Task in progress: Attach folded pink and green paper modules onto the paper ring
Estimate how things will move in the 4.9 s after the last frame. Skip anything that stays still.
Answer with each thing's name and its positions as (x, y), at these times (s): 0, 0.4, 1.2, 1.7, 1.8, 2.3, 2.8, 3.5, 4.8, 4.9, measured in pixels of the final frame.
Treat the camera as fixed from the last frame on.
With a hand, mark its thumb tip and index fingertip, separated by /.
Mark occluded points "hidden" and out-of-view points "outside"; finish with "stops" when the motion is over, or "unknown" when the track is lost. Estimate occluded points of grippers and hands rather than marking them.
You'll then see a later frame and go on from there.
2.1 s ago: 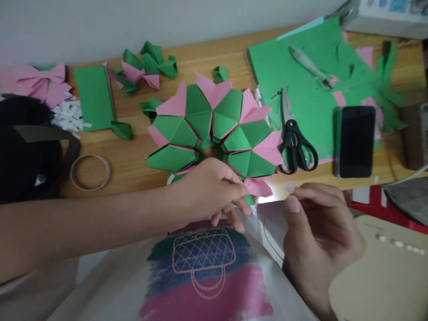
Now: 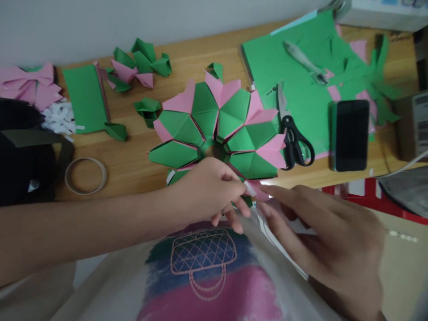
left hand: (253, 194)/(251, 203) (241, 192)/(236, 204) (240, 197)/(238, 203) (246, 194)/(241, 191) (249, 196)/(248, 196) (252, 191)/(251, 198) (244, 186)/(248, 196) (253, 189)/(243, 200) (250, 187)/(246, 196) (250, 187)/(246, 198)
right hand: (266, 203)/(263, 192) (262, 199)/(257, 194) (267, 196)/(262, 191) (267, 200)/(262, 198) (268, 199)/(263, 198) (269, 201)/(266, 202) stops

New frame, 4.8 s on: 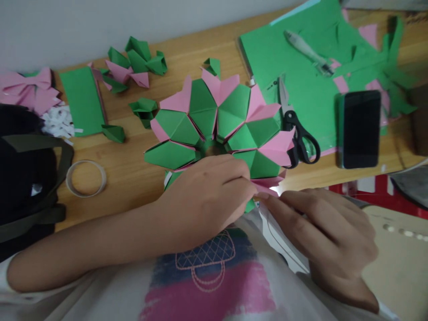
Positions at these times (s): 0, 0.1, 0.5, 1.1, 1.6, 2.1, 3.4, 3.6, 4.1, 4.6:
left hand: (249, 189)/(246, 198) (249, 188)/(246, 200) (248, 187)/(246, 196) (250, 191)/(249, 197) (255, 187)/(249, 196) (246, 179)/(246, 190) (256, 187)/(256, 197) (253, 188)/(252, 194) (254, 186)/(258, 194) (250, 181)/(246, 187)
right hand: (273, 205)/(263, 206) (274, 205)/(265, 205) (271, 204)/(264, 204) (274, 205)/(266, 204) (274, 206)/(265, 205) (273, 203)/(265, 202) (272, 200)/(266, 200) (274, 200)/(267, 198) stops

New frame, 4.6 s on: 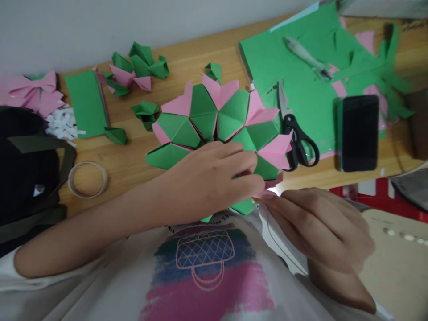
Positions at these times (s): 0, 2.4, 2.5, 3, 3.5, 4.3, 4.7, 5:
folded pink paper module: (267, 194) (261, 183) (258, 183) (253, 193) (255, 186) stops
right hand: (273, 202)/(268, 199) (257, 192)/(266, 188) (256, 192)/(265, 187) (262, 197)/(253, 190) (264, 193)/(258, 188) (262, 196)/(262, 188) (265, 195)/(262, 187) (266, 194)/(264, 186)

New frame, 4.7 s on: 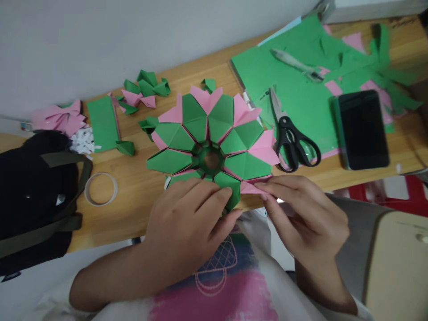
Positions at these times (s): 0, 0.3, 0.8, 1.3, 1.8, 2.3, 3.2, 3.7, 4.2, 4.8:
green and pink paper ring: (210, 152) (210, 151) (208, 151) (207, 151) (209, 152) (209, 153) (204, 155) (202, 155) (203, 157) (200, 162)
left hand: (241, 206)/(230, 196) (240, 206)/(231, 197) (239, 205)/(230, 198) (256, 216)/(233, 199) (233, 230)/(243, 223) (233, 237)/(245, 225) (229, 235)/(243, 222) (231, 238)/(242, 220) (236, 224)/(247, 212) (188, 286)/(182, 271)
right hand: (262, 196)/(256, 187) (263, 194)/(258, 185) (266, 197)/(257, 185) (275, 205)/(254, 194) (268, 207)/(257, 197) (263, 208)/(250, 205) (259, 215)/(250, 207) (263, 217)/(248, 203) (254, 212)/(248, 203) (245, 194)/(238, 195)

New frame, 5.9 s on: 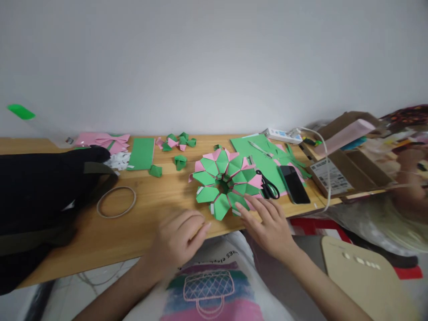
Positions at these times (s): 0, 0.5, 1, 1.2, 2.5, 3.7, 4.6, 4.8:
green and pink paper ring: (225, 182) (225, 182) (226, 165) stops
folded pink paper module: (173, 143) (173, 143) (173, 143) (173, 143) (176, 147) (197, 199) (215, 214) (215, 214)
left hand: (204, 222)/(205, 230) (206, 193)/(201, 187) (210, 189)/(208, 181) (196, 187)/(197, 189) (173, 135)/(173, 139) (194, 202)/(197, 199) (217, 224)/(211, 212) (210, 210)/(210, 207)
right hand: (247, 215)/(236, 207) (242, 206)/(229, 199) (246, 170)/(237, 168) (247, 171)/(240, 176) (261, 172)/(247, 186) (245, 191)/(243, 193) (222, 212)/(222, 221) (222, 212)/(221, 220)

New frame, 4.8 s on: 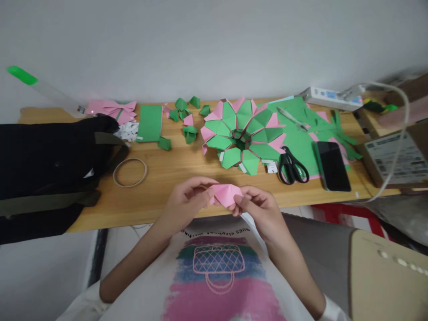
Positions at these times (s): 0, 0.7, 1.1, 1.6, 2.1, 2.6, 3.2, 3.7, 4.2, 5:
folded pink paper module: (225, 195) (224, 194) (227, 192) (223, 188) (228, 195) (215, 191) (221, 199) (220, 186) (223, 186) hidden
left hand: (217, 191)/(219, 187) (215, 192)/(221, 182) (211, 183)/(221, 191) (223, 189)/(216, 195) (213, 189)/(215, 175) (219, 190)/(224, 188) (223, 194)/(221, 192) (217, 181)/(220, 182) (206, 177)/(210, 175) (244, 175)/(241, 181)
right hand: (232, 195)/(230, 202) (239, 191)/(238, 183) (241, 193)/(236, 187) (233, 197)/(232, 202) (236, 199)/(236, 207) (242, 189)/(236, 201) (231, 189)/(229, 192) (264, 177)/(259, 181) (259, 167)/(256, 176) (247, 181)/(243, 181)

